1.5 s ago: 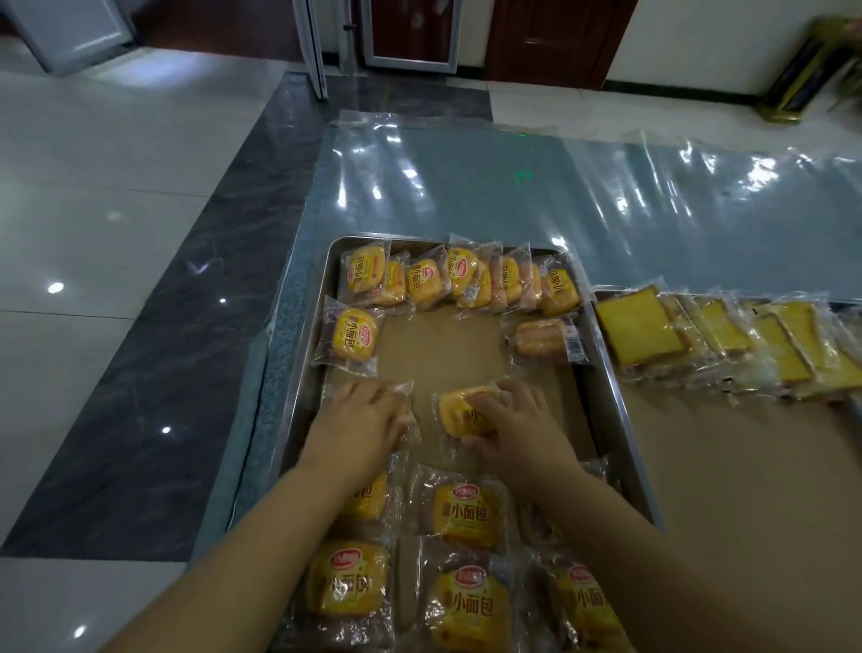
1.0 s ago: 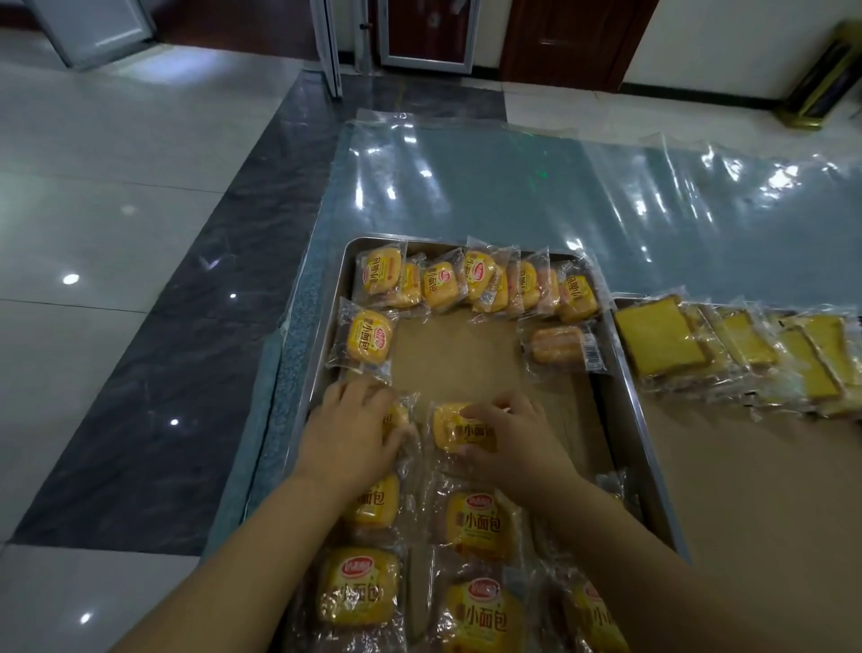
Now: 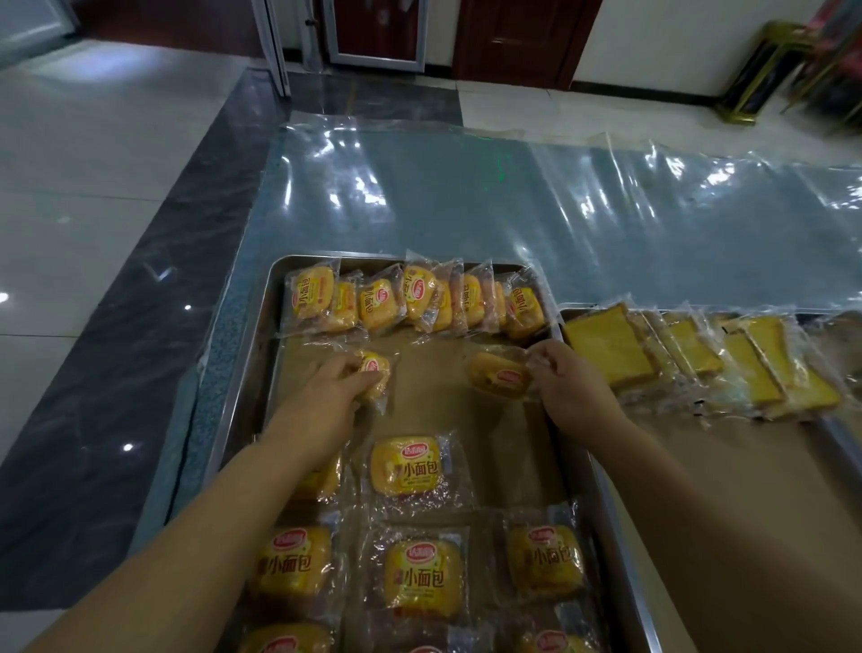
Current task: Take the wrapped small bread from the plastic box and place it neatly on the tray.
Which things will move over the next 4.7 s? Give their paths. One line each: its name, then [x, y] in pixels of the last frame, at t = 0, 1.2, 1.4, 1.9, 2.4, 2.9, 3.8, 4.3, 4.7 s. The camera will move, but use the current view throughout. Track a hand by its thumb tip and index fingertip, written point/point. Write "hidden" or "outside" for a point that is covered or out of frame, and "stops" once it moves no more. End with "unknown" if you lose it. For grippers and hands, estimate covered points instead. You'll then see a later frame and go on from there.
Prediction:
wrapped small bread: [366, 373] [370, 386] [342, 395] [353, 376] [345, 383] [319, 382] [304, 399] [301, 388] [301, 388]
wrapped small bread: [497, 373] [508, 474] stops
wrapped small bread: [379, 303] [379, 303] [379, 303] [379, 303] [379, 303] [379, 303] [396, 406] stops
wrapped small bread: [418, 289] [418, 289] [418, 289] [418, 289] [418, 289] [418, 289] [418, 289] [411, 290] [407, 306]
left hand: [356, 397]/[379, 363] [348, 410]/[369, 357] [336, 407]/[345, 367] [376, 380]/[355, 366] [367, 389]/[360, 354] [348, 389]/[327, 364] [344, 428]/[342, 392] [316, 329]/[308, 294] [306, 316]/[308, 292]
right hand: [531, 356]/[519, 358] [505, 434]/[511, 404] [476, 420]/[482, 393] [445, 420]/[450, 392] [443, 405]/[449, 384] [387, 307]/[400, 303] [421, 374]/[419, 363] [404, 303]/[432, 307] [432, 311]/[433, 315]

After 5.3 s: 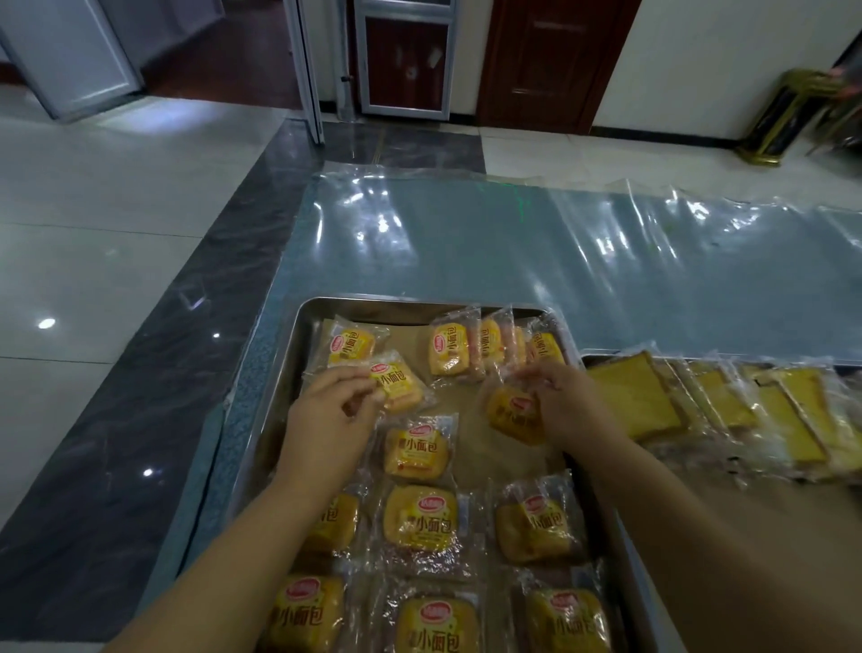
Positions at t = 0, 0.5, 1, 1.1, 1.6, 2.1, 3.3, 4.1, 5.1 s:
wrapped small bread: [393, 384] [394, 394] [399, 398] [398, 396] [416, 358] [432, 323] [347, 344] stops
wrapped small bread: [350, 347] [350, 347] [350, 347] [350, 347] [350, 347] [365, 356] [342, 386] [337, 391] [337, 391]
wrapped small bread: [516, 411] [513, 438] stops
wrapped small bread: [448, 347] [448, 347] [448, 347] [448, 347] [448, 347] [448, 347] [448, 347] [441, 334] [435, 309]
wrapped small bread: [490, 343] [490, 343] [490, 343] [490, 343] [490, 343] hidden [483, 328] [482, 354] [453, 364]
left hand: [375, 393]/[377, 378] [372, 403]/[379, 375] [372, 407]/[380, 384] [370, 404]/[379, 383] [360, 354]/[362, 336] [349, 379]/[370, 340] [413, 365]/[412, 347] [438, 360]/[431, 317] [420, 331]/[415, 308]
right hand: [532, 374]/[509, 371] [506, 405]/[503, 405] [492, 394]/[496, 399] [483, 388]/[491, 395] [432, 349]/[439, 349] [444, 318]/[465, 315] [472, 327]/[475, 313] [503, 345]/[502, 321] [455, 348]/[461, 324]

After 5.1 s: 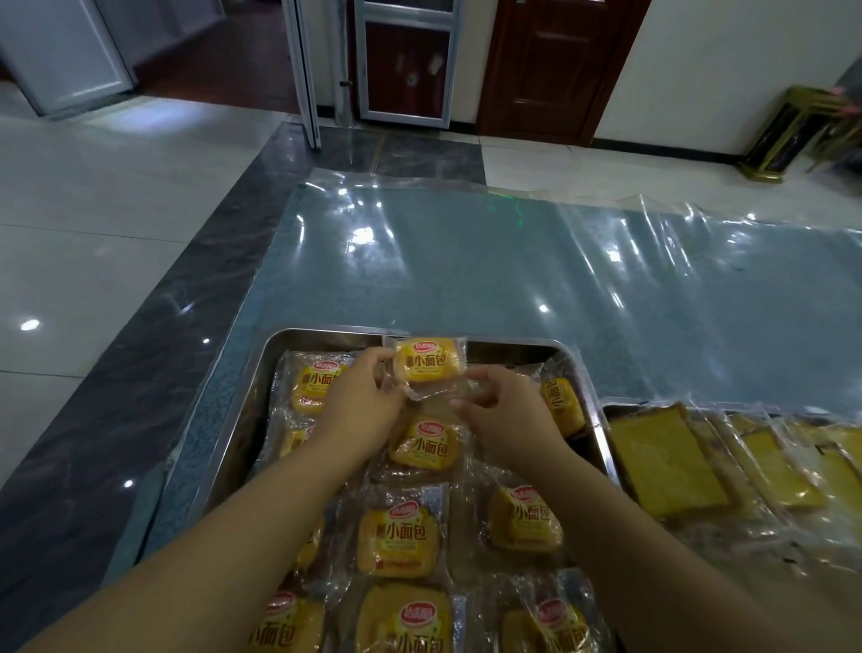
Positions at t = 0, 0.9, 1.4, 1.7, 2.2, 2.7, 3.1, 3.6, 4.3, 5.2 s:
wrapped small bread: [427, 359] [441, 381] [441, 381] [441, 381] [441, 381] [441, 381] [432, 384] [434, 394] [423, 389] [416, 389]
wrapped small bread: hidden [512, 402] [534, 395] [523, 428] [518, 434] stops
wrapped small bread: [560, 404] [554, 410] [585, 375] [590, 382] [542, 356] [506, 379] [495, 382] [508, 398] stops
left hand: [409, 378]/[404, 348] [511, 404]/[508, 344] [526, 388]/[524, 380] [484, 440]/[525, 414] [522, 371]/[519, 361] [480, 362]/[466, 310] [435, 410]/[429, 364] [447, 419]/[441, 373] [445, 426]/[438, 373] [440, 549]/[442, 494]
right hand: [451, 400]/[460, 368] [578, 409]/[585, 384] [593, 383]/[608, 359] [598, 388]/[616, 367] [548, 386]/[561, 375] [551, 399]/[568, 376] [478, 407]/[482, 353] [483, 419]/[489, 375] [472, 420]/[489, 370] [509, 565]/[495, 518]

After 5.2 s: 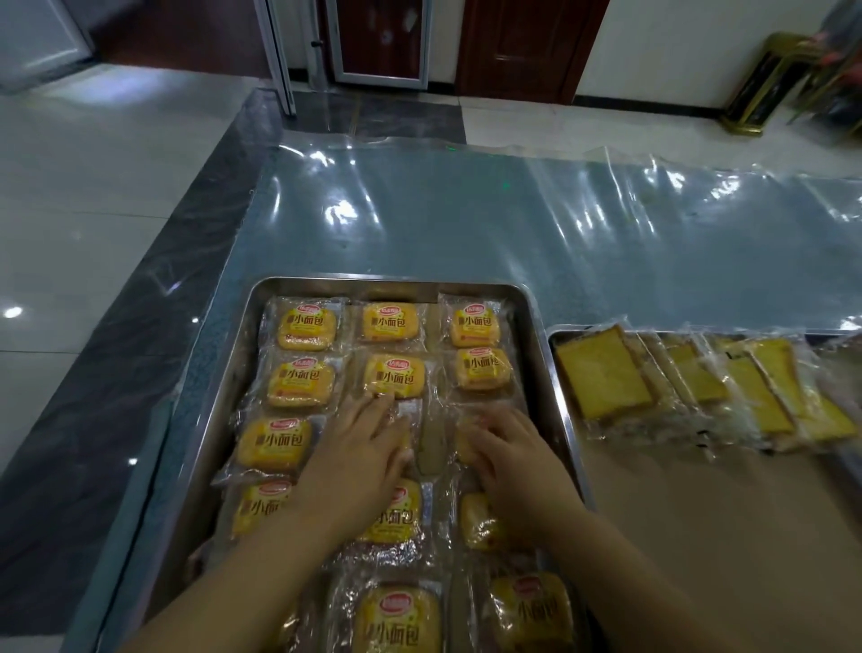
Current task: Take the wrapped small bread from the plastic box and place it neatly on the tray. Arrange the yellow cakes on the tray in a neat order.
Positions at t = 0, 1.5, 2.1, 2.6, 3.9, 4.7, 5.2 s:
left hand: [409, 442]/[411, 403] [422, 592]/[419, 513] outside outside outside outside/[569, 641] [677, 519]/[660, 502]
right hand: [467, 453]/[457, 420] [479, 580]/[477, 503] outside outside outside outside/[742, 607] [797, 484]/[781, 461]

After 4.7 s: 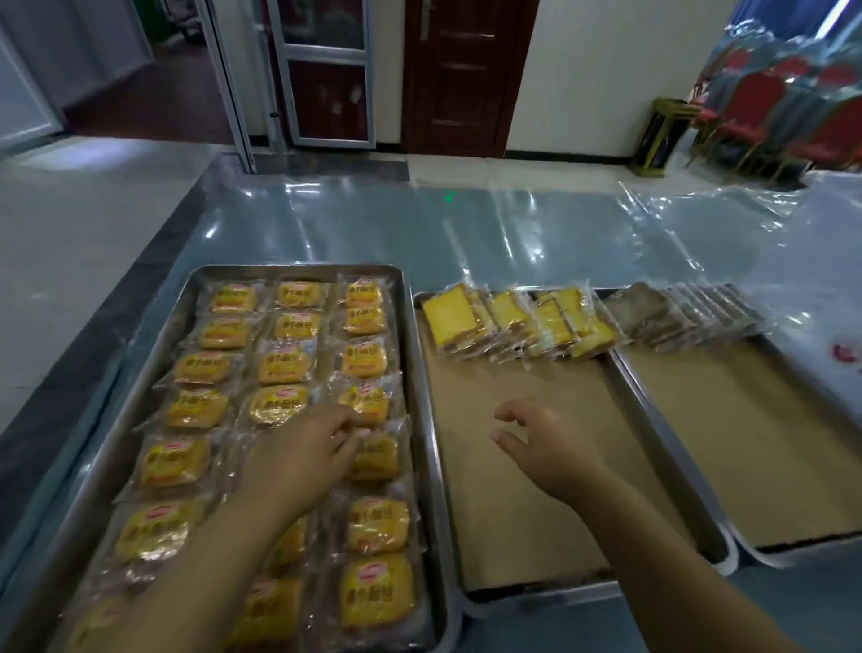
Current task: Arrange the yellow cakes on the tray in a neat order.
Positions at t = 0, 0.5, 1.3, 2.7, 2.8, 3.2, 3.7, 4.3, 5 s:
wrapped square yellow cake: [450, 315] [450, 315] [448, 329] [492, 502] [496, 503] [492, 539] [487, 557] stops
wrapped square yellow cake: [508, 310] [508, 310] [504, 312] [586, 482] [582, 481] [589, 525] [602, 534] stops
wrapped square yellow cake: hidden hidden hidden [506, 319] [506, 319] [506, 319] [506, 319] [502, 311] [468, 334]
left hand: [367, 427]/[368, 421] [462, 374]/[459, 371] [458, 321]/[449, 279] [509, 486]/[485, 439] [535, 499]/[521, 452] [555, 542]/[534, 499] [541, 464]/[525, 446] [496, 332]/[482, 296] [479, 342]/[459, 302]
right hand: [491, 430]/[492, 414] [543, 352]/[542, 345] [489, 329]/[492, 317] [628, 450]/[616, 430] [624, 468]/[605, 436] [643, 537]/[605, 480] [606, 431]/[596, 413] [543, 329]/[539, 298] [542, 327]/[532, 317]

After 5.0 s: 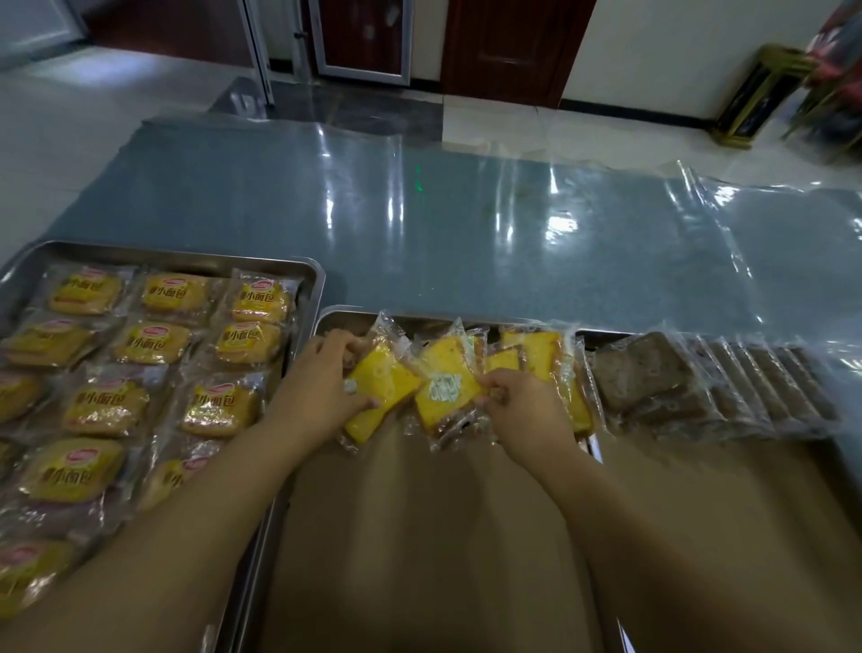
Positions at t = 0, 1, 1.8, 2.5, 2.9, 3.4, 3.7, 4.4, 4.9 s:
wrapped square yellow cake: [376, 389] [387, 561] [360, 574] [359, 587] stops
wrapped square yellow cake: [446, 378] [515, 534] [513, 577] [521, 589] stops
wrapped square yellow cake: hidden [451, 373] [451, 373] [451, 373] [450, 366] [426, 378] [379, 443] [375, 471] [386, 477]
wrapped square yellow cake: [502, 364] [502, 364] [502, 364] [502, 364] [498, 385] [497, 397] [477, 409] [412, 385] [397, 384]
left hand: [384, 407]/[365, 343] [389, 610]/[408, 590] [385, 636]/[388, 576] [438, 456]/[446, 410] [440, 428]/[460, 376] [406, 406]/[407, 371] [347, 434]/[345, 415] [347, 478]/[352, 472] [405, 432]/[410, 395]
right hand: [483, 396]/[475, 375] [590, 572]/[542, 571] [504, 628]/[490, 570] [515, 426]/[528, 413] [509, 417]/[522, 409] [525, 419]/[527, 392] [526, 425]/[512, 396] [473, 410]/[448, 402] [472, 408]/[465, 389]

